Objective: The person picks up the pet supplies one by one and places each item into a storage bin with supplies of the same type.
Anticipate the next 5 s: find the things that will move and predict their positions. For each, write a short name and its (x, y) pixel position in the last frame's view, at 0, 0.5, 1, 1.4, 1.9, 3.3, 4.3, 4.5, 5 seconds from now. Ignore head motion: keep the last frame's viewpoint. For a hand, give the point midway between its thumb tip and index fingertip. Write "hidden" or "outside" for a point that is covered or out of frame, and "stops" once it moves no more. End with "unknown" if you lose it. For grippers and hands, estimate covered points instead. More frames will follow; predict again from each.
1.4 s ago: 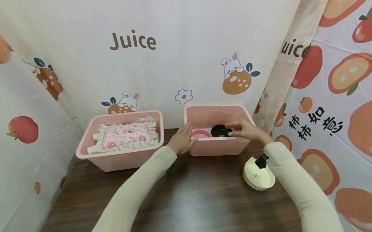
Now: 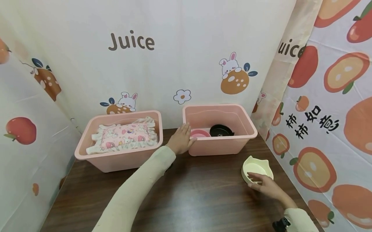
cream cat-ear pet bowl: (257, 172) (256, 171) (256, 171) (256, 171) (256, 171) (253, 167) (251, 148) (247, 139) (237, 121)
right hand: (249, 180) (246, 180) (246, 179) (246, 179) (246, 180) (251, 177) (253, 161) (251, 153) (241, 133)

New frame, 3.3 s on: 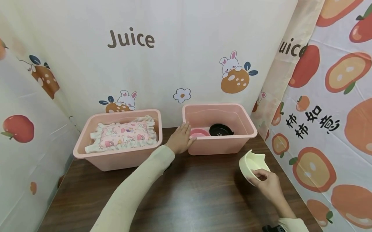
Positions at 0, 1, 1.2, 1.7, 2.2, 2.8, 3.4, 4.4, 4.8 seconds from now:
cream cat-ear pet bowl: (254, 168) (255, 150) (252, 140) (242, 122) (232, 114) (225, 117) (220, 124) (217, 126) (217, 126)
right hand: (251, 177) (253, 161) (251, 152) (241, 133) (231, 122) (225, 125) (224, 131) (221, 134) (221, 134)

